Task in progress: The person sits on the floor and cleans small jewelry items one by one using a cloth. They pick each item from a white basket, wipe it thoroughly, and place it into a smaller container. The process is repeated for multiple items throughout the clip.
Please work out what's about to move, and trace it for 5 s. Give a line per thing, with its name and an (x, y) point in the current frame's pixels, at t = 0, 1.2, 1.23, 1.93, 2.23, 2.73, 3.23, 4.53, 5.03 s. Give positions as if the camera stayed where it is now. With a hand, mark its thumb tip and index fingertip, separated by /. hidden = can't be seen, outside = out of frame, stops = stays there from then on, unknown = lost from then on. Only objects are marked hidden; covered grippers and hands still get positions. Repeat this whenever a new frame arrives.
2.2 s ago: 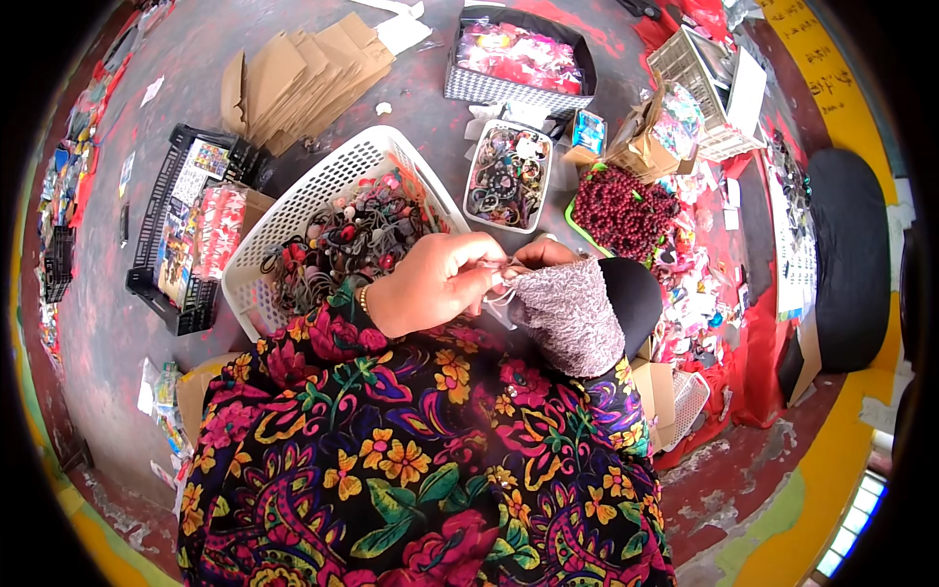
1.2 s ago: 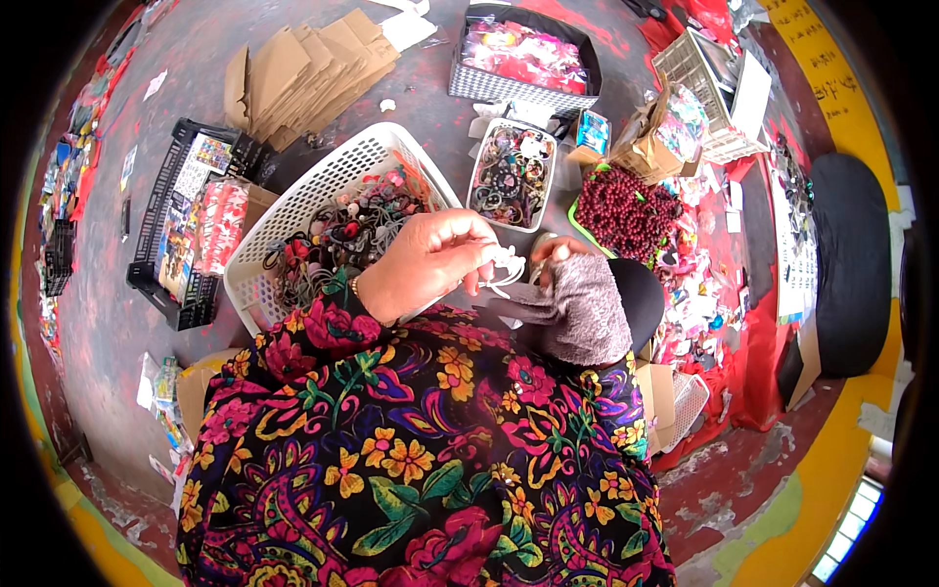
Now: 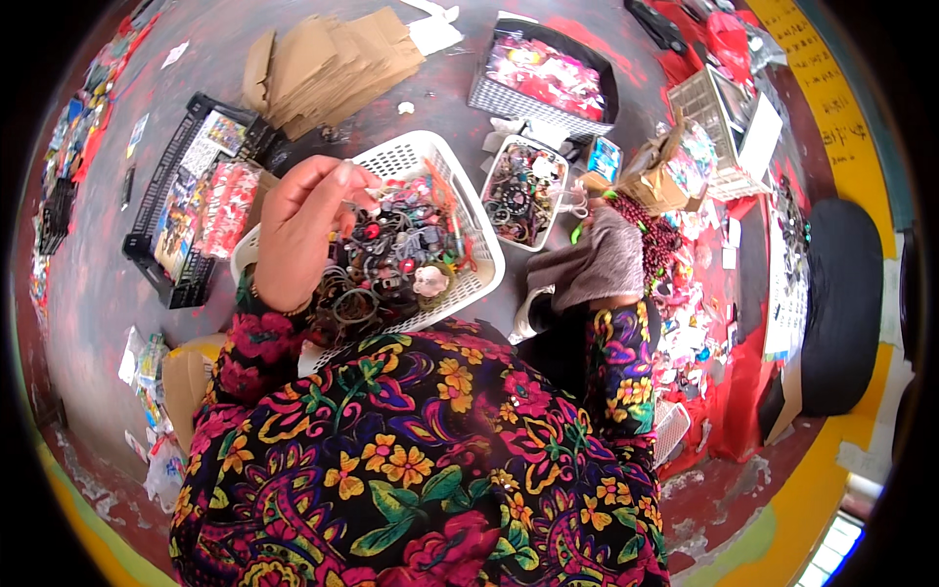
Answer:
mauve cleaning cloth: (599, 261) (562, 298) (562, 299) (568, 320) (582, 324) (552, 310) (568, 313) (608, 321) (589, 312)
gray hair tie with red and white beads: hidden (394, 216) (392, 218) (421, 215) (428, 209) (493, 255) (513, 260) (530, 273) (473, 250)
left hand: (342, 169)/(361, 180) (390, 221)/(402, 197) (388, 218)/(399, 196) (400, 210)/(420, 181) (412, 207)/(423, 192) (490, 268)/(499, 251) (460, 240)/(480, 222) (470, 260)/(487, 253) (450, 230)/(458, 254)
right hand: (593, 214)/(584, 211) (541, 277)/(540, 281) (538, 280)/(538, 282) (523, 317)/(524, 308) (518, 307)/(524, 241) (500, 295)/(503, 276) (558, 258)/(545, 252) (589, 280)/(577, 247) (563, 269)/(558, 255)

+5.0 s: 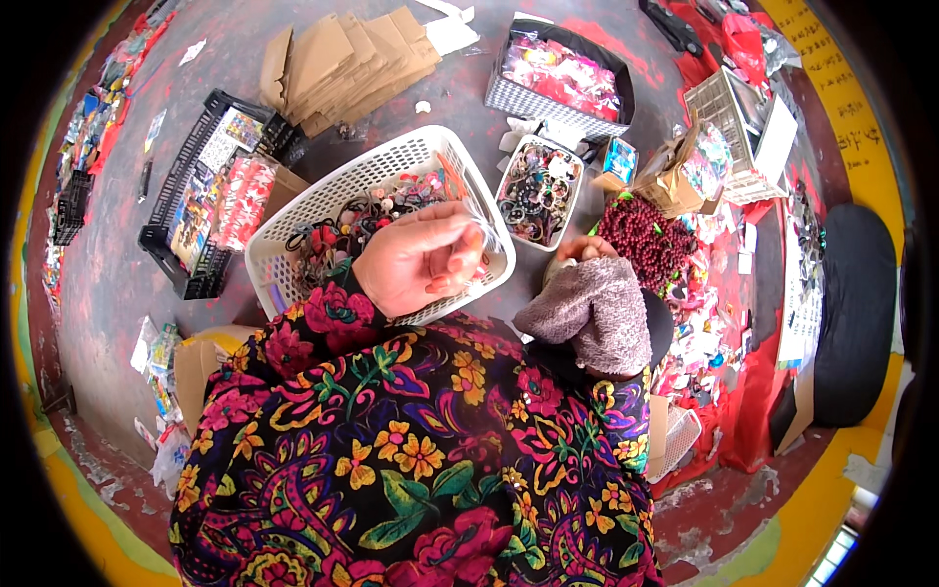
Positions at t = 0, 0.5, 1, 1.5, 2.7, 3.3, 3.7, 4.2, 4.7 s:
mauve cleaning cloth: (599, 311) (596, 289) (562, 325) (573, 319) (581, 312) (597, 296) (611, 305) (574, 334) (583, 342)
gray hair tie with red and white beads: (481, 242) (448, 232) (487, 266) (505, 310) (540, 317) (517, 261) (524, 273) (503, 303) (514, 350)
left hand: (459, 222)/(466, 246) (400, 207)/(412, 238) (446, 252)/(455, 286) (511, 259)/(511, 323) (518, 276)/(514, 314) (488, 255)/(506, 233) (506, 275)/(524, 260) (499, 300)/(517, 273) (501, 332)/(505, 316)
right hand: (573, 266)/(569, 252) (588, 268)/(595, 247) (504, 310)/(496, 268) (540, 318)/(528, 265) (540, 299)/(526, 260) (569, 282)/(575, 232) (574, 266)/(584, 210) (503, 297)/(500, 254) (478, 309)/(478, 247)

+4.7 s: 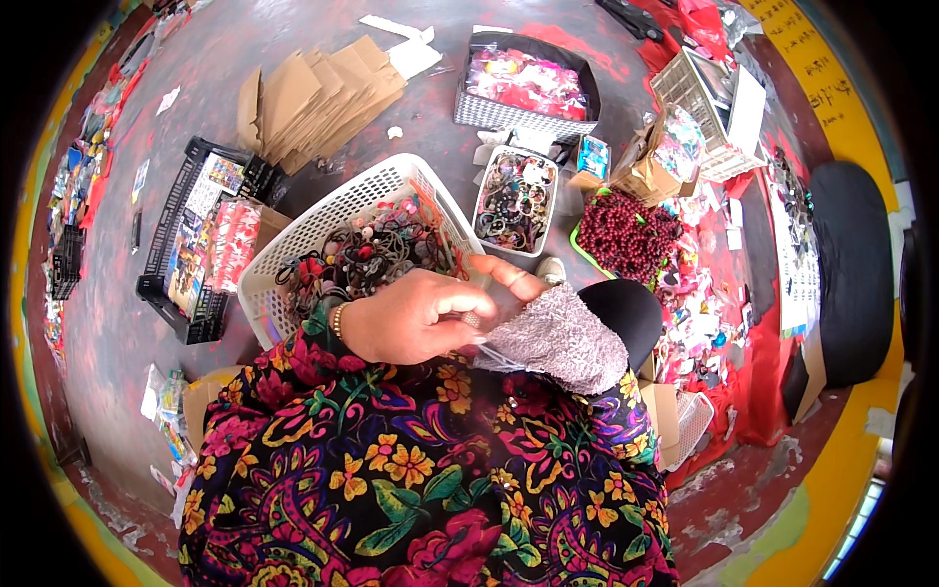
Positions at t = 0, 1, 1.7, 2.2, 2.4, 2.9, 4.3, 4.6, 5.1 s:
mauve cleaning cloth: (563, 339) (564, 334) (547, 259) (553, 251) (573, 249) (552, 273) (554, 269) (549, 267) (557, 265)
gray hair tie with red and white beads: (494, 357) (496, 330) (489, 291) (483, 264) (489, 253) hidden hidden hidden (481, 283)
left hand: (476, 340)/(478, 324) (495, 298)/(497, 295) (463, 252)/(468, 252) (473, 245)/(473, 251) (475, 245)/(475, 252) (479, 253)/(476, 265) (481, 262)/(481, 257) (476, 261)/(479, 262) (473, 266)/(476, 270)
right hand: (456, 322)/(450, 263) (497, 315)/(498, 264) (476, 274)/(479, 251) (494, 255)/(484, 231) (513, 242)/(499, 186) (489, 284)/(469, 233) (495, 275)/(491, 256) (494, 274)/(491, 254) (501, 276)/(504, 260)

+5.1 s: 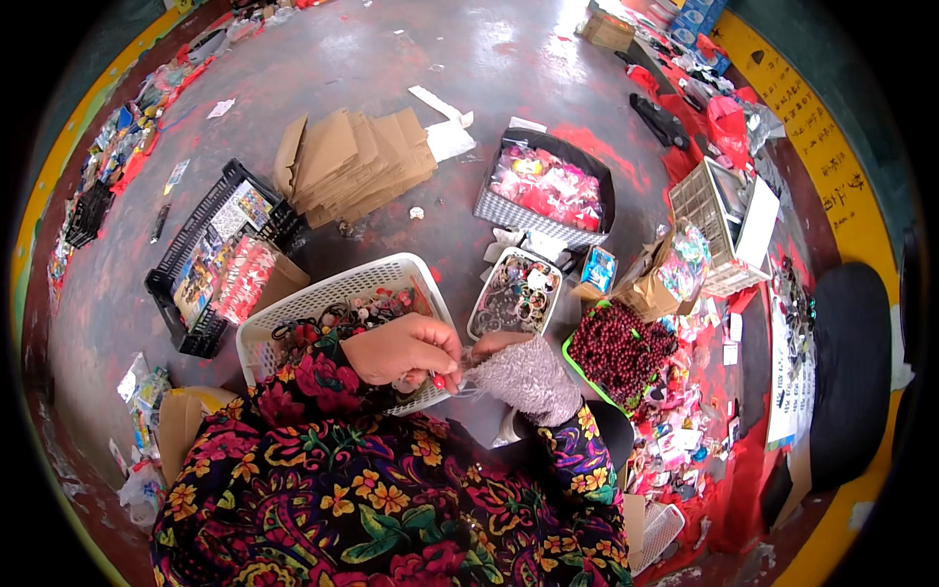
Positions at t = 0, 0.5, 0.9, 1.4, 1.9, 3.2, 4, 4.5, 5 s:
mauve cleaning cloth: (530, 379) (550, 362) (549, 361) (540, 368) (521, 371) (547, 341) (533, 375) stops
gray hair tie with red and white beads: (456, 383) (459, 331) (488, 362) (478, 375) (448, 323) (478, 330) (470, 355) (468, 342) (452, 333)
left hand: (452, 367)/(454, 370) (414, 311)/(417, 303) (470, 363)/(475, 358) (470, 366)/(469, 378) (411, 279)/(432, 288) (462, 330)/(472, 344) (457, 338)/(449, 347) (454, 321)/(452, 341) (409, 280)/(406, 299)
right hand: (476, 380)/(482, 366) (502, 350)/(497, 346) (499, 360)/(492, 348) (477, 363)/(485, 356) (476, 366)/(469, 363) (516, 323)/(508, 295) (474, 365)/(483, 361) (471, 363)/(475, 374) (479, 367)/(472, 361)

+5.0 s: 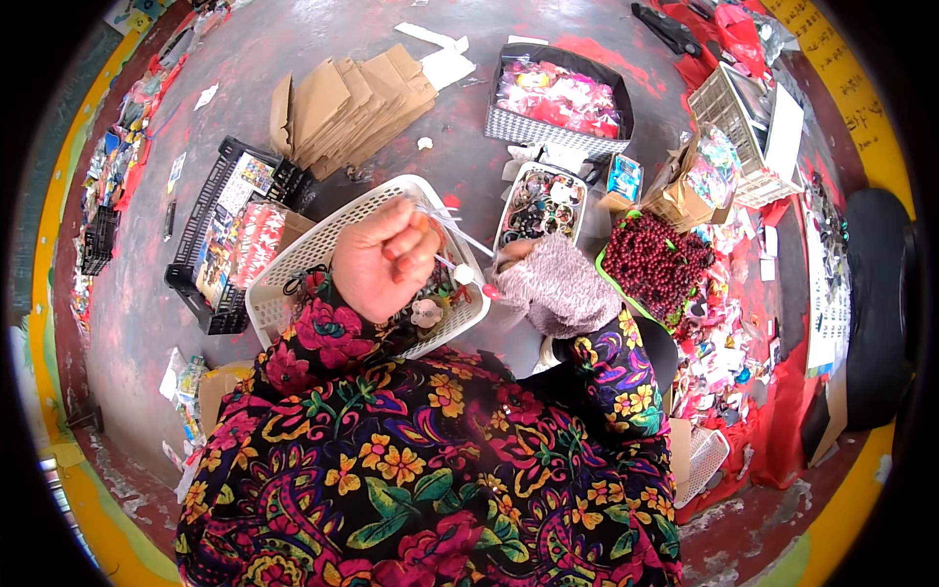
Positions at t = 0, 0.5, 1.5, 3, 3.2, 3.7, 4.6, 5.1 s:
mauve cleaning cloth: (559, 286) (561, 271) (596, 255) (582, 275) (603, 259) (587, 273) (561, 280) (556, 294)
gray hair tie with red and white beads: (462, 254) (507, 255) (488, 246) (498, 255) (486, 257) (493, 269) (496, 278) (483, 288)
left hand: (404, 202)/(403, 224) (466, 231)/(465, 205) (465, 227)/(477, 241) (466, 253)/(480, 241) (469, 261)/(482, 247) (476, 279)/(492, 251) (483, 275)/(492, 274) (481, 273)/(482, 282)
right hand: (498, 288)/(491, 283) (510, 264)/(520, 238) (573, 246)/(551, 197) (544, 265)/(533, 254) (578, 243)/(579, 213) (541, 263)/(538, 216) (519, 270)/(506, 248) (494, 279)/(486, 268)

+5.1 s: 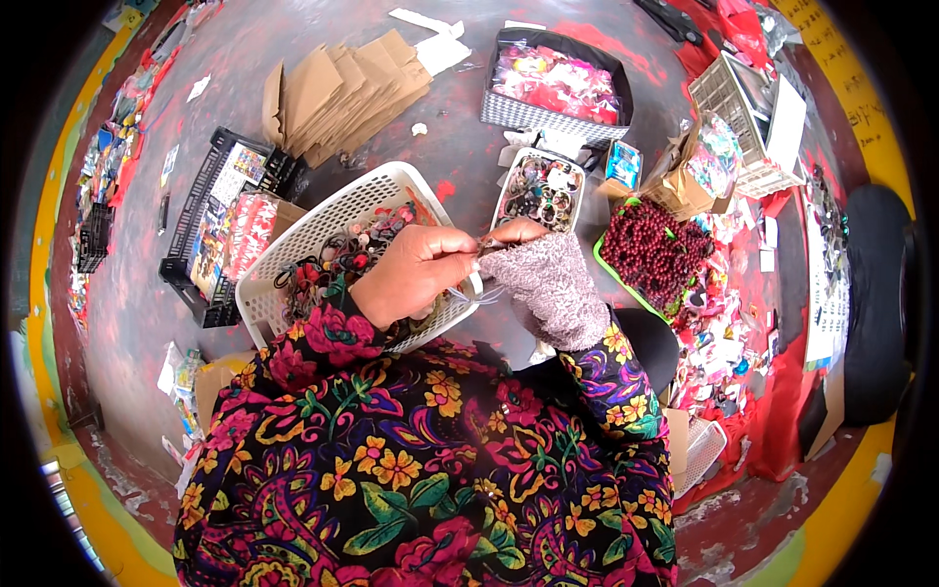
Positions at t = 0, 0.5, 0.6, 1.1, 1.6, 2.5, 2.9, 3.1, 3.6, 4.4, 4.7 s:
mauve cleaning cloth: (555, 286) (562, 280) (562, 280) (561, 278) (562, 286) (567, 271) (560, 280) stops
gray hair tie with red and white beads: (478, 279) (487, 267) (485, 268) (500, 269) (489, 298) (494, 263) (493, 266) (495, 292) (492, 281) (486, 274) (483, 284)
left hand: (476, 264)/(477, 273) (467, 253)/(478, 267) (467, 249)/(478, 263) (476, 259)/(488, 271) (474, 260)/(469, 282) (465, 258)/(478, 252) (479, 263)/(489, 266) (474, 266)/(477, 274) (477, 259)/(476, 265) (475, 264)/(480, 271) (478, 251)/(479, 253)
right hand: (489, 270)/(482, 258) (514, 249)/(505, 224) (505, 247)/(498, 230) (532, 265)/(517, 228) (493, 279)/(485, 259) (538, 257)/(525, 234) (504, 258)/(488, 239) (492, 283)/(483, 268) (505, 275)/(496, 256) (487, 278)/(479, 255) (489, 275)/(479, 277)

